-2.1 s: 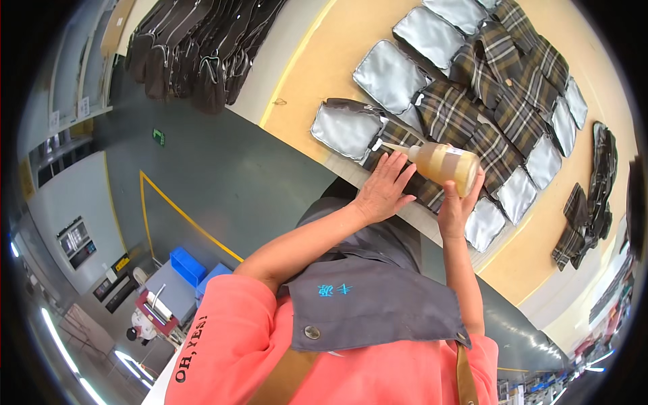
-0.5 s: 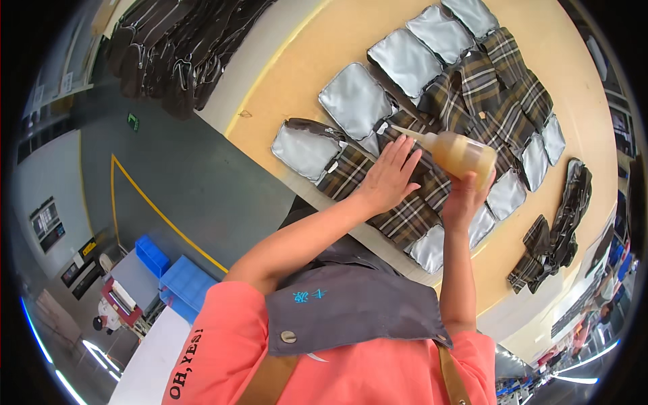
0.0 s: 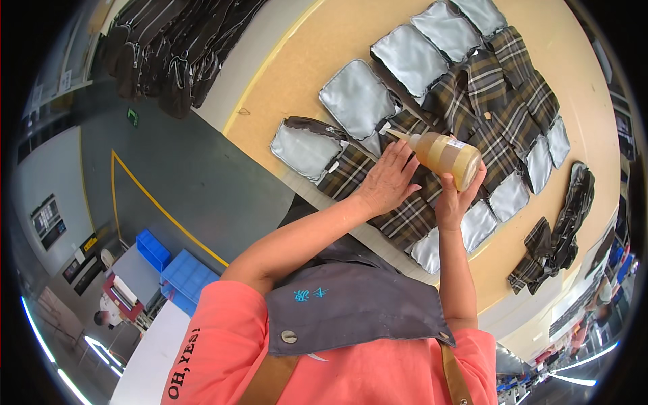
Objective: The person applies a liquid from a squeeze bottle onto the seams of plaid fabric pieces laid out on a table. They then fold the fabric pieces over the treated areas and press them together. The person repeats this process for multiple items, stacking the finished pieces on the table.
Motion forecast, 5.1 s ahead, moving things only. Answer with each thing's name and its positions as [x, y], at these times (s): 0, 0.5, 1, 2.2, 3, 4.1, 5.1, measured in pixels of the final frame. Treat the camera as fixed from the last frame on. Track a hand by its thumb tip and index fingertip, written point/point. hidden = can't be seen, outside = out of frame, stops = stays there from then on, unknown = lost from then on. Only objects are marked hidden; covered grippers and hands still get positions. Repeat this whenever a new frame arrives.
squeeze bottle of amber liquid: [446, 157] [435, 159] [446, 149] [500, 117] [537, 119] [534, 88] [593, 118]
left hand: [417, 188]/[415, 159] [416, 187]/[417, 156] [416, 189]/[419, 155] [456, 153]/[456, 117] [467, 161]/[475, 122] [486, 127]/[485, 88] [517, 94]/[513, 52]
right hand: [445, 172]/[468, 149] [424, 183]/[463, 150] [471, 165]/[464, 144] [496, 144]/[508, 134] [545, 158]/[529, 126] [530, 114]/[531, 109] [591, 155]/[581, 123]

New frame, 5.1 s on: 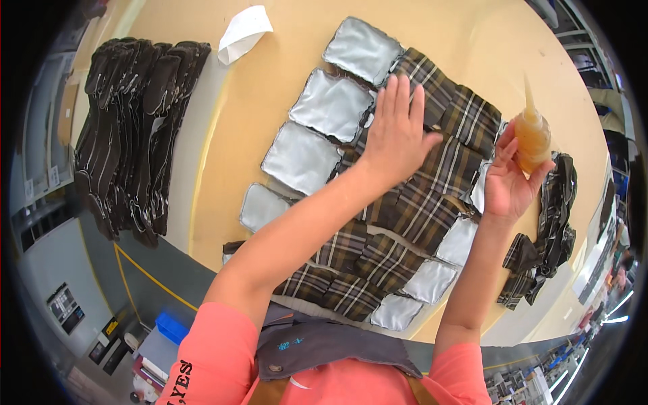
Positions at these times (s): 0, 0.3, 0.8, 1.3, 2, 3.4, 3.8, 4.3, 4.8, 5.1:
squeeze bottle of amber liquid: [533, 139] [517, 133] [464, 89] [463, 89] [548, 209] [485, 302] stops
plaid zippered fabric panel: [448, 101] [448, 101] [448, 101] [448, 101] [448, 101] [420, 87] [442, 101] stops
plaid zippered fabric panel: [435, 158] [435, 158] [435, 158] [435, 158] [435, 158] [435, 158] [435, 158] [424, 146] [419, 144] [421, 149]
left hand: [435, 134]/[415, 86] [440, 116]/[419, 75] [442, 135]/[425, 91] [442, 137]/[423, 92] [435, 133]/[424, 93] [315, 41]/[312, 31] [407, 162]/[411, 139] [399, 158]/[405, 148] [316, 83]/[312, 80] [316, 90]/[306, 75]
right hand: [548, 166]/[528, 127] [541, 152]/[524, 125] [474, 95]/[481, 90] [472, 94]/[482, 89] [561, 224]/[548, 197] [491, 138]/[497, 128] [467, 183]/[479, 174] [449, 169]/[452, 166] [502, 192]/[503, 187] [502, 206]/[513, 203]

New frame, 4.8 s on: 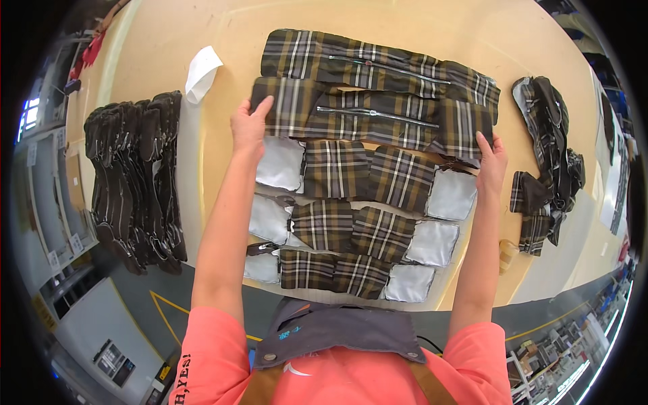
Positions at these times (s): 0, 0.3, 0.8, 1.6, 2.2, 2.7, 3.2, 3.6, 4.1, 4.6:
left hand: [269, 95]/[267, 93] [268, 101]/[256, 91] [358, 185]/[364, 171] [241, 163]/[234, 157] [342, 228]/[346, 222] [270, 203]/[267, 190] [281, 238]/[273, 227] [328, 269]/[331, 259] [247, 246]/[246, 239] [300, 229]/[283, 203]
right hand: [481, 135]/[482, 130] [484, 148]/[495, 141] [375, 191]/[379, 187] [482, 200]/[486, 200] [366, 235]/[370, 232] [449, 230]/[448, 221] [401, 263]/[412, 255] [349, 270]/[354, 265] [435, 270]/[436, 267] [395, 237]/[418, 218]

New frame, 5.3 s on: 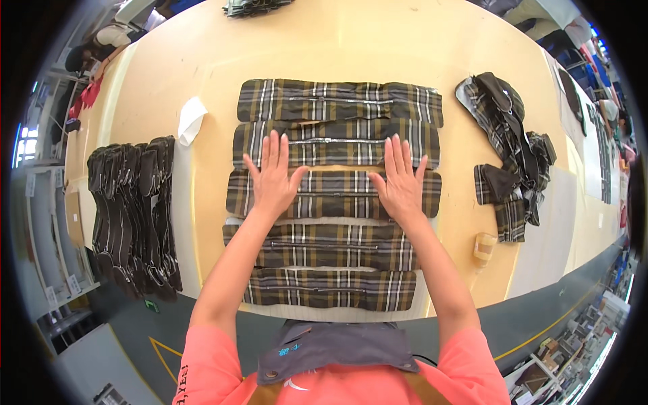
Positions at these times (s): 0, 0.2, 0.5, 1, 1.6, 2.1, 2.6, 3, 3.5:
plaid zippered fabric panel: [341, 101] [341, 101] [341, 101] [340, 103] [335, 141] [329, 178] [333, 184] [326, 243] [322, 241]
plaid zippered fabric panel: [338, 143] [338, 143] [338, 143] [338, 143] [336, 160] hidden hidden hidden hidden
plaid zippered fabric panel: [329, 246] [329, 246] [329, 246] [329, 246] [329, 246] [329, 246] [329, 246] [327, 261] hidden
left hand: [303, 161]/[283, 130] [290, 152]/[271, 127] [292, 116]/[276, 93] [251, 99]/[242, 102] [246, 138]/[241, 140] [229, 168]/[226, 166] [237, 176]/[235, 172] [235, 231]/[232, 223] [228, 232]/[225, 222]
right hand: [371, 166]/[391, 134] [384, 158]/[400, 132] [388, 114]/[400, 90] [436, 99]/[439, 102] [439, 139]/[440, 140] [452, 169]/[450, 165] [439, 183]/[439, 177] [426, 239]/[430, 230] [429, 240]/[430, 231]

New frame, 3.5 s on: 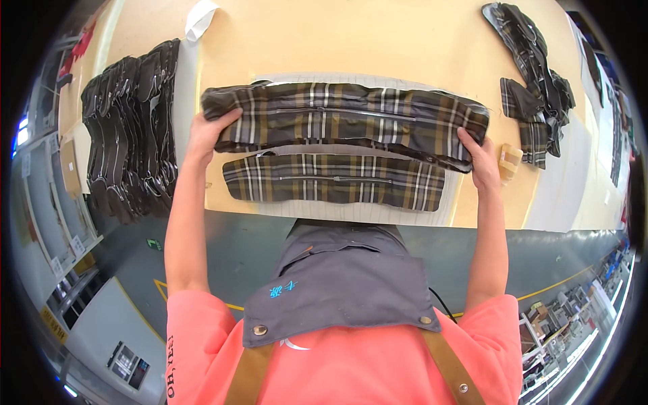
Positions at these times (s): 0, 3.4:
plaid zippered fabric panel: [335, 180] [206, 220]
left hand: [237, 115]/[233, 108] [256, 255]/[196, 221]

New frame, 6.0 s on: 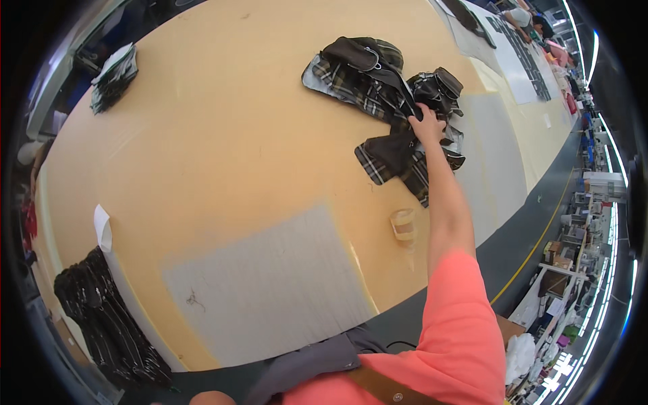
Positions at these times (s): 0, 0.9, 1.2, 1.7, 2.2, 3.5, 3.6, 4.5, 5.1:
loose bunch of plaid fabric pieces: [393, 113] [233, 152] stops
plaid zippered fabric panel: hidden [381, 74] [387, 59] [357, 231] [291, 300] [264, 319] [269, 307] [263, 318] [260, 326]
right hand: [408, 118]/[419, 103] [366, 77]/[358, 62] [423, 34]/[421, 31] [512, 173]/[446, 130] [361, 268]/[329, 261] [363, 299]/[354, 295] [361, 297]/[355, 290] [357, 274]/[361, 268] [267, 318]/[273, 314]

